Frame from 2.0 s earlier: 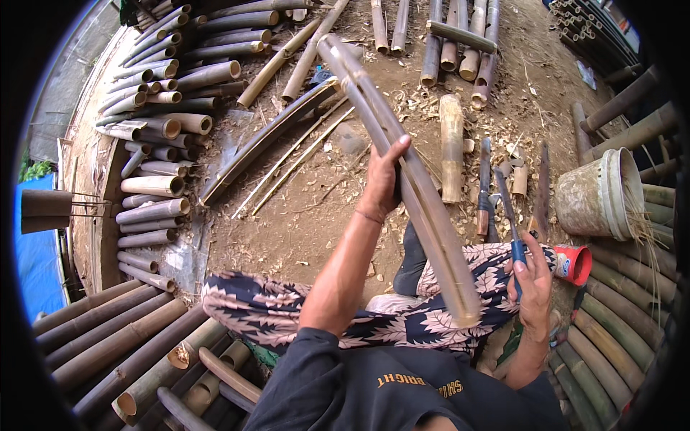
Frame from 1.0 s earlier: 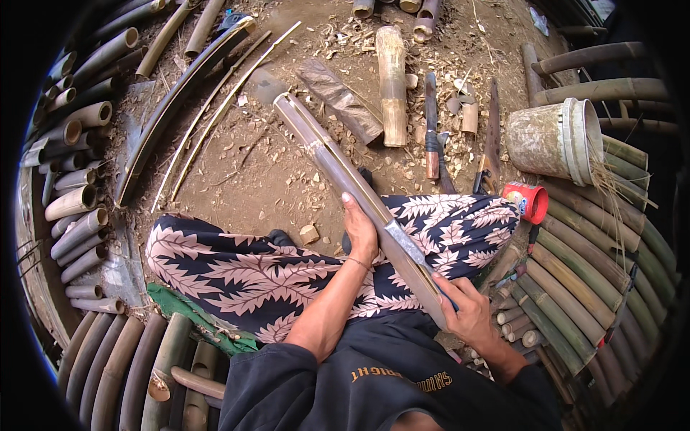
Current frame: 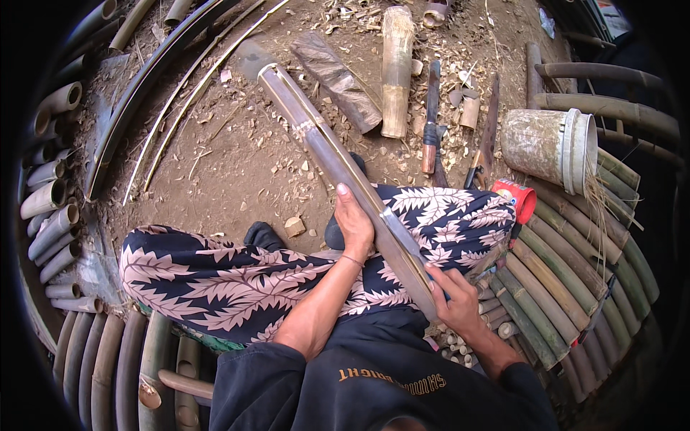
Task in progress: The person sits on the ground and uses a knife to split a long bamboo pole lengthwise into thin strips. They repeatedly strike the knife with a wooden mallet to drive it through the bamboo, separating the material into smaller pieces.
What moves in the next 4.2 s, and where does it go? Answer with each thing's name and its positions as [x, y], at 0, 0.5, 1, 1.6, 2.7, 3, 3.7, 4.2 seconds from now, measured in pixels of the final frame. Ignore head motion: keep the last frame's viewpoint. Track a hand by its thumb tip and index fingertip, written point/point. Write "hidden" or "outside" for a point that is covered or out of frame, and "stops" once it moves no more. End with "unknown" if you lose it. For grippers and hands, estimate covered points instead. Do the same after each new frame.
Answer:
blue-handled knife: [413, 251] [366, 177] [355, 157] [326, 124] [419, 274] [408, 265] [374, 192] [324, 123]
right hand: [435, 282]/[430, 263] [391, 207]/[384, 185] [377, 187]/[371, 165] [344, 144]/[338, 127] [440, 304]/[435, 284] [423, 291]/[421, 269] [386, 212]/[382, 189] [343, 149]/[341, 128]

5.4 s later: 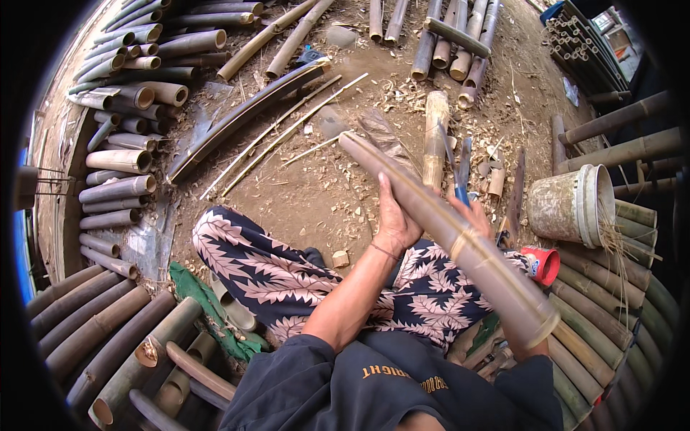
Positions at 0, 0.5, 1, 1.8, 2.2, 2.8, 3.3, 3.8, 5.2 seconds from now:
brown slit bamboo pole: [442, 221] [401, 243] [398, 239] stops
blue-handled knife: [454, 172] [447, 282] [444, 319] [408, 234] [383, 176] [437, 242] [428, 303] [400, 229] [394, 193]
left hand: [374, 174]/[420, 179] [379, 217]/[405, 235] [381, 221]/[405, 239] [380, 223]/[401, 235] [382, 225]/[400, 231] [373, 226]/[406, 234] [372, 223]/[404, 235] [376, 224]/[404, 233] [387, 220]/[405, 228]
right hand: [444, 229]/[449, 200] [459, 313]/[461, 290] [456, 344]/[456, 323] [421, 257]/[420, 238] [391, 190]/[392, 177] [448, 267]/[449, 244] [442, 323]/[442, 303] [410, 245]/[411, 228] [403, 217]/[403, 199]

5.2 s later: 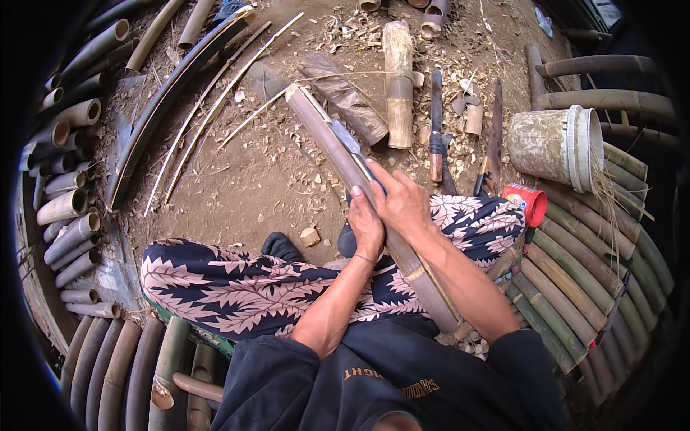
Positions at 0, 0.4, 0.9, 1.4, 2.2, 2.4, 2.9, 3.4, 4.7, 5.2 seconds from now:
brown slit bamboo pole: [372, 203] [377, 206] [369, 204] [198, 118] [212, 101] stops
blue-handled knife: [358, 154] [329, 115] [465, 41] hidden hidden hidden hidden [418, 214] hidden hidden
dark slit bamboo pole: [164, 97] [164, 97] [164, 97] [164, 97] [108, 83] [72, 89] [275, 165] [299, 143] stops
wooden-handled machete: [436, 126] [436, 126] [436, 126] [436, 126] [436, 126] [436, 126] [436, 126] [436, 126] [432, 184] [409, 173]
long thin bamboo strip: hidden hidden hidden hidden hidden [239, 36] [239, 36] [239, 36] [152, 44] [213, 86]
left hand: [355, 188]/[377, 189] [352, 186]/[373, 193] [318, 171]/[348, 167] [180, 126]/[198, 127] [76, 103]/[81, 99] unknown
right hand: [375, 185]/[372, 162] [339, 132]/[335, 113] [483, 83]/[480, 64] [469, 211]/[473, 206] [374, 160]/[394, 131] [355, 139]/[373, 111] [364, 147]/[380, 116] [445, 151]/[459, 145] [426, 226]/[428, 218] [410, 207]/[416, 200]

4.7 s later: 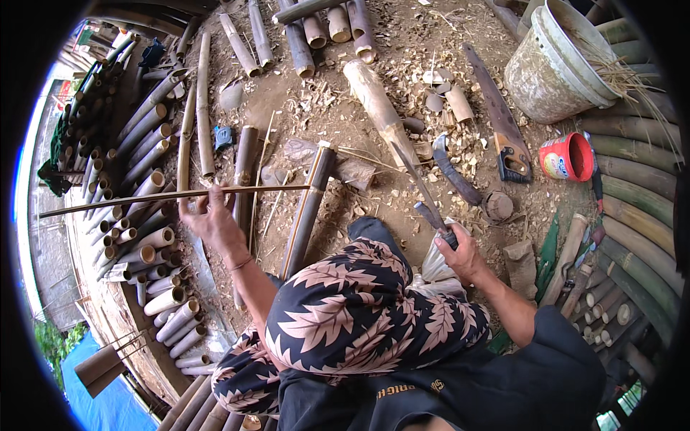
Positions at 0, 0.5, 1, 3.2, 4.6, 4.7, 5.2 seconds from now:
wooden-handled machete: [426, 199] [401, 199] [398, 194] hidden hidden [419, 37] [422, 146]
long thin bamboo strip: [178, 195] [238, 197] [245, 217] [296, 70] [254, 80] [391, 110] [391, 110]
left hand: [215, 182]/[194, 188] [291, 177]/[289, 177] [292, 184]/[290, 185] [301, 114]/[294, 108] [292, 131]/[278, 125] [271, 166]/[276, 167] [261, 255]/[277, 257]
right hand: [440, 241]/[446, 231] [419, 229]/[426, 219] [416, 220]/[427, 219] unknown

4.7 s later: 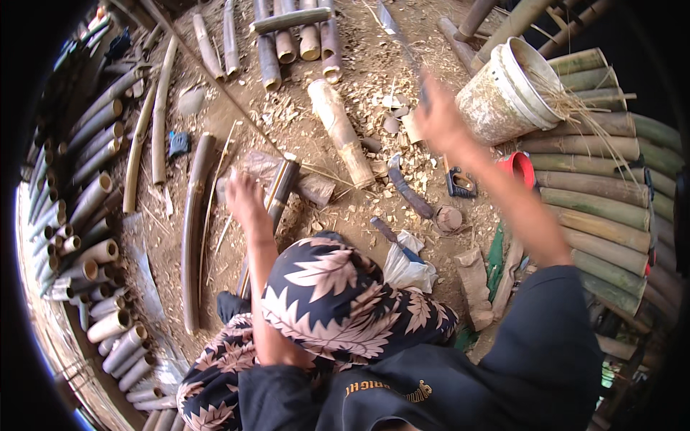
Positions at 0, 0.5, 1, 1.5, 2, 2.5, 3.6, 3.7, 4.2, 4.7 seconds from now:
dark slit bamboo pole: [267, 221] [255, 227] [183, 204] [227, 145] [249, 143] [236, 146] [186, 183] [156, 186] [196, 187] [144, 268]
wooden-handled machete: [410, 62] [382, 163] stops
hand saw: [455, 172] [456, 139] [507, 146] [411, 245] [329, 179] [325, 181] [425, 246] [437, 207] [455, 143] [447, 126]
left hand: [239, 171]/[239, 174] [215, 271]/[229, 275] [158, 186]/[140, 197] [237, 141]/[183, 155] [245, 148]/[227, 150] [242, 148]/[218, 151] [216, 163]/[171, 167] [179, 169]/[153, 159] [220, 218]/[194, 196] unknown
right hand: [420, 87]/[436, 46] [442, 185]/[445, 171] [508, 204]/[522, 183] [454, 285]/[448, 258] [376, 246]/[370, 209] [373, 247]/[366, 212] [450, 278]/[451, 251] [460, 250]/[468, 223] [433, 199]/[444, 166] [306, 220]/[290, 189]

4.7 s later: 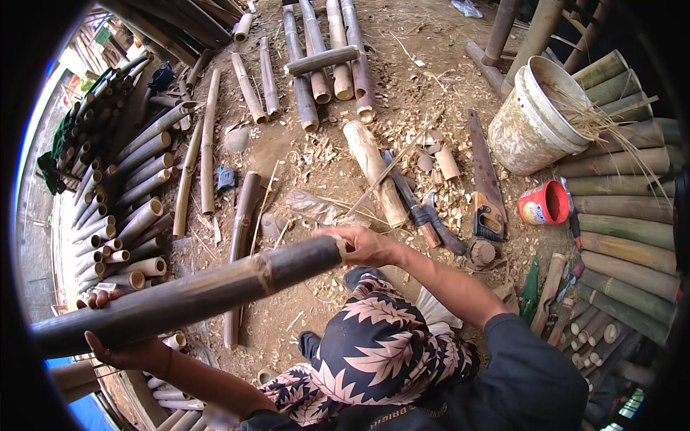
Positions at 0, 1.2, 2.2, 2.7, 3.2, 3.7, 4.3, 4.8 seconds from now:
brown slit bamboo pole: [238, 253] [246, 255] [397, 92] [374, 57] stops
dark slit bamboo pole: [189, 296] [406, 114] [375, 62] stops
long thin bamboo strip: [390, 167] [390, 167] [365, 182] [433, 183] [452, 172] hidden hidden hidden
thick weathered bamboo pole: hidden [151, 134] [151, 134] [151, 134] [151, 134] [151, 134] [148, 134] [135, 153]
left hand: [91, 334]/[85, 298] [246, 288]/[221, 279] [338, 216]/[325, 212] [426, 247]/[428, 244] [241, 256]/[242, 258] [202, 254]/[194, 265] [210, 253]/[199, 265] [208, 251]/[197, 263]
right hand: [330, 263]/[318, 234] [401, 132]/[406, 142] [391, 140]/[409, 132] [437, 192]/[448, 163] [421, 237]/[427, 206] [262, 138]/[249, 116] [195, 113]/[181, 97] [180, 127]/[187, 112]

